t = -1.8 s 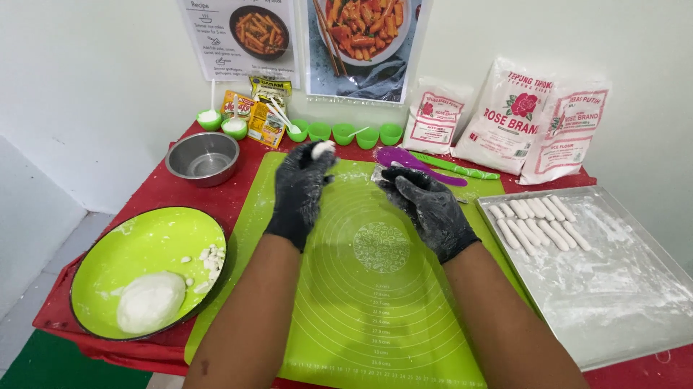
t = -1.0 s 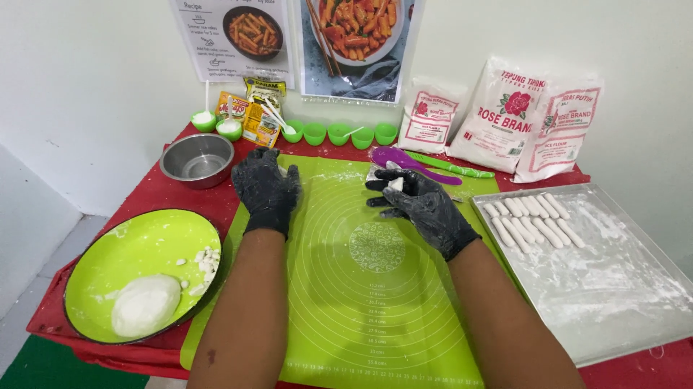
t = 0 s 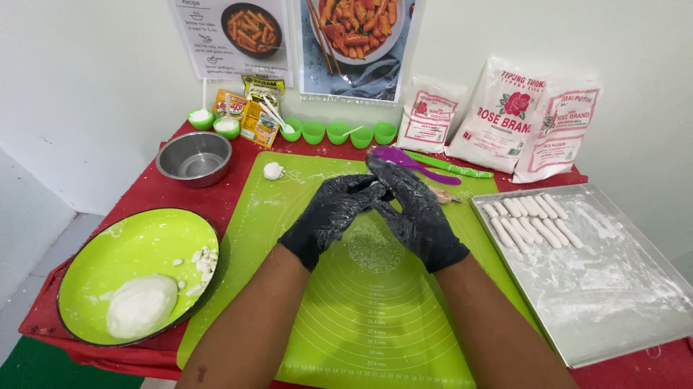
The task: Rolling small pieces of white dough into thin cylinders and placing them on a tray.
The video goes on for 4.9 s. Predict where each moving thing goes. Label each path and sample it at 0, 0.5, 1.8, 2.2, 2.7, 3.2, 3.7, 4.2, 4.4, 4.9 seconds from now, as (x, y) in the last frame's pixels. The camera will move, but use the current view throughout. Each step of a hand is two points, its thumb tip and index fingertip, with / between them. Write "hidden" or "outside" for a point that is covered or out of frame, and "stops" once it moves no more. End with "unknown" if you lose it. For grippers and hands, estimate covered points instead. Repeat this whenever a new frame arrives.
left hand: (390, 183)/(388, 175) (380, 181)/(383, 182) (384, 182)/(384, 173) (374, 173)/(381, 176) (395, 188)/(398, 179) (382, 180)/(387, 185) (390, 190)/(385, 183) (391, 189)/(390, 180) (391, 183)/(391, 177) (389, 181)/(390, 183)
right hand: (370, 200)/(371, 161) (370, 200)/(375, 174) (368, 199)/(376, 169) (380, 191)/(384, 172) (377, 200)/(386, 175) (376, 197)/(383, 175) (374, 204)/(376, 175) (376, 201)/(383, 179) (372, 204)/(376, 180) (376, 200)/(379, 170)

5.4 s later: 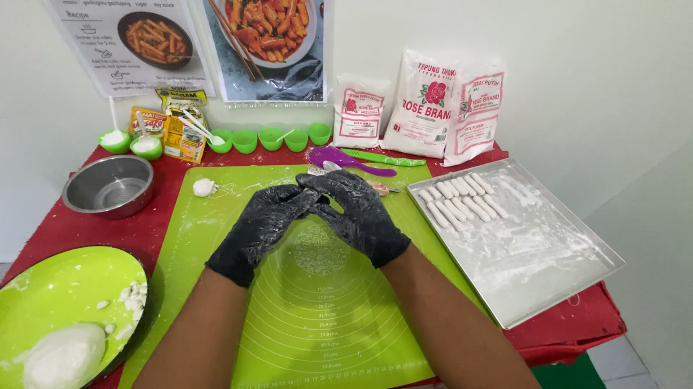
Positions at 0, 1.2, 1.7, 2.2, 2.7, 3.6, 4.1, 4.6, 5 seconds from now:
small white dough piece: hidden (320, 193) (309, 199) (313, 196) (316, 188) (310, 206) (290, 214) (293, 209) (295, 206)
left hand: (318, 188)/(320, 191) (315, 187)/(320, 187) (317, 195)/(318, 182) (309, 184)/(314, 181) (309, 186)/(315, 185) (261, 164)/(311, 159) (241, 168)/(287, 153) (249, 178)/(283, 153) (245, 169)/(282, 155)
right hand: (307, 203)/(305, 176) (305, 203)/(304, 178) (293, 210)/(289, 182) (298, 217)/(301, 178) (312, 193)/(310, 179) (296, 216)/(286, 159) (271, 248)/(265, 176) (246, 277)/(233, 202) (288, 214)/(280, 171)

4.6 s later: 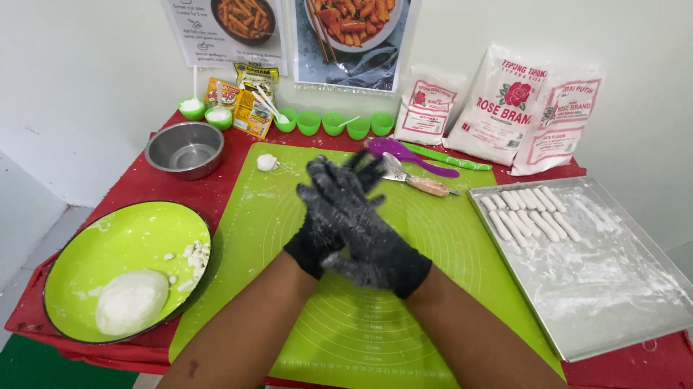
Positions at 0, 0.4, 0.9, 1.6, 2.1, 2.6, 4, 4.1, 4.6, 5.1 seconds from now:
small white dough piece: (350, 198) (352, 195) hidden hidden hidden (357, 199) (385, 249) (385, 249) (383, 248) (374, 224)
left hand: (311, 161)/(346, 140) (310, 151)/(349, 142) (335, 161)/(384, 149) (379, 173)/(411, 176) (316, 160)/(344, 154) (327, 155)/(366, 153) (299, 137)/(295, 99) (312, 145)/(308, 102) (365, 305)/(345, 246) (364, 314)/(333, 251)
right hand: (305, 259)/(302, 182) (347, 202)/(345, 158) (334, 220)/(348, 169) (355, 194)/(357, 139) (306, 245)/(296, 176) (344, 184)/(331, 151) (384, 265)/(381, 226) (397, 277)/(392, 229) (385, 304)/(384, 246) (361, 248)/(365, 198)

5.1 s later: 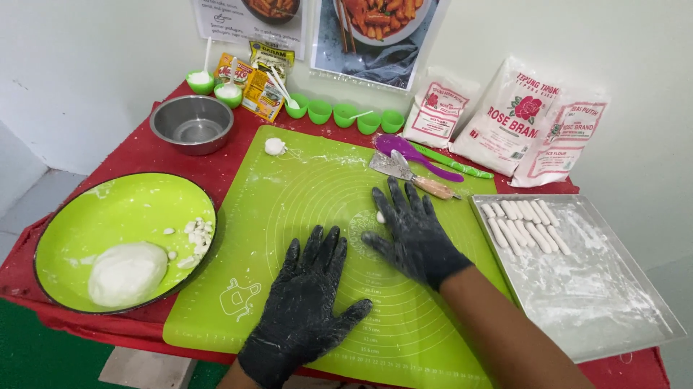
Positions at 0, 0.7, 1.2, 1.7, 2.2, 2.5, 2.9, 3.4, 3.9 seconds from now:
small white dough piece: (382, 217) (395, 245) (381, 218) (410, 274) (402, 265) (403, 266) (404, 266) (406, 267) (385, 225)
right hand: (368, 239)/(376, 191) (386, 295)/(396, 235) (362, 227)/(373, 182) (427, 356)/(430, 289) (396, 331)/(406, 264) (362, 238)/(376, 189) (363, 237)/(377, 189) (398, 337)/(413, 267) (366, 237)/(378, 185)

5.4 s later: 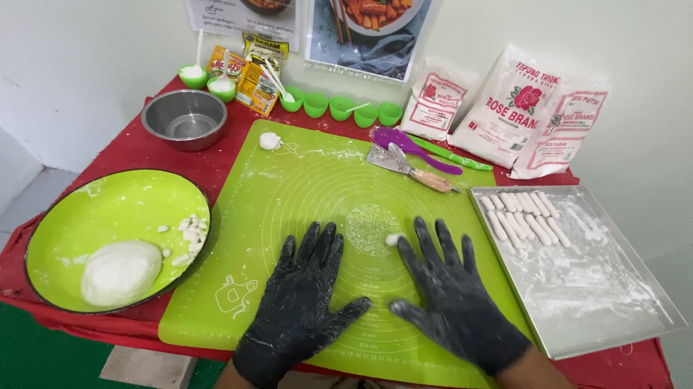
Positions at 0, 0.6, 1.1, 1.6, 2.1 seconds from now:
small white dough piece: (393, 239) (383, 219) (385, 225) (387, 232) hidden
right hand: (391, 304)/(401, 240) (363, 239)/(374, 185) (372, 288)/(385, 222) (373, 280)/(388, 217) (371, 261)/(377, 202)

